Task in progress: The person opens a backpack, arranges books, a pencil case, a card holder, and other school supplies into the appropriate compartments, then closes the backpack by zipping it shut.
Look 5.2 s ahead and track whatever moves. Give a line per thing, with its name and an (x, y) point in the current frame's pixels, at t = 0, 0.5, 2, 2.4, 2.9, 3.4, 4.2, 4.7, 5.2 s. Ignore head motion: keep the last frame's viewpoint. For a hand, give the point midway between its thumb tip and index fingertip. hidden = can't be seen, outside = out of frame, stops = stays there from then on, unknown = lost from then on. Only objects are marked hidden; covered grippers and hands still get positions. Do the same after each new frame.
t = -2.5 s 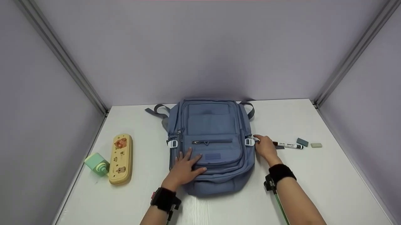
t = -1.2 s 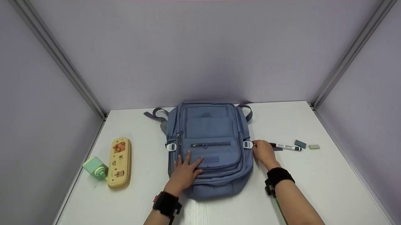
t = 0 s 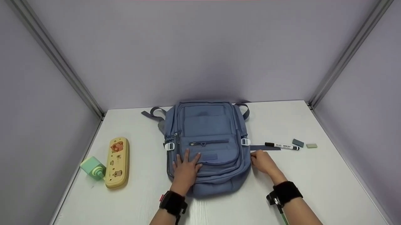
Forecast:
left hand: (200, 160) (198, 154) (198, 153) (198, 154) (199, 156) (217, 177) stops
right hand: (250, 159) (247, 153) (239, 174) (228, 181) (228, 181) (226, 179) (233, 176) (231, 183) (225, 175)

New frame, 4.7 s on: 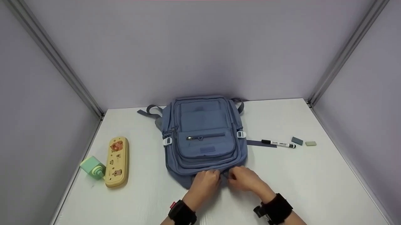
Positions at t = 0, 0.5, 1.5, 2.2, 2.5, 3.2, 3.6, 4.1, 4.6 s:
left hand: (216, 178) (215, 177) (205, 179) (190, 178) (191, 178) (190, 178) (187, 178) (178, 178) (167, 174)
right hand: (230, 182) (224, 173) (224, 164) (223, 166) (211, 169) (205, 170) (205, 171) stops

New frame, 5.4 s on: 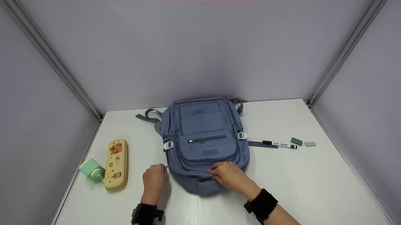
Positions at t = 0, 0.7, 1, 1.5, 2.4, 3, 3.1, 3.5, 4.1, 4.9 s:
left hand: (163, 171) (161, 161) (159, 155) (159, 149) (174, 150) (184, 164) (183, 165) (178, 160) (167, 137) (168, 139)
right hand: (208, 175) (208, 175) (208, 175) (209, 176) (207, 176) (219, 157) (219, 158) (218, 165) stops

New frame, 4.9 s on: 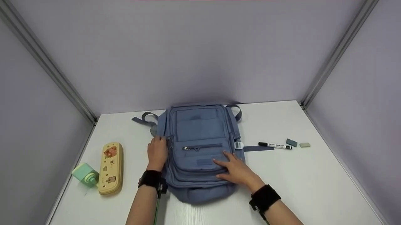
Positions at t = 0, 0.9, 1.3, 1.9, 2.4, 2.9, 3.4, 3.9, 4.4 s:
left hand: (164, 142) (168, 151) (167, 160) (166, 170) (169, 177) (171, 179) (179, 177) (188, 183) (190, 180)

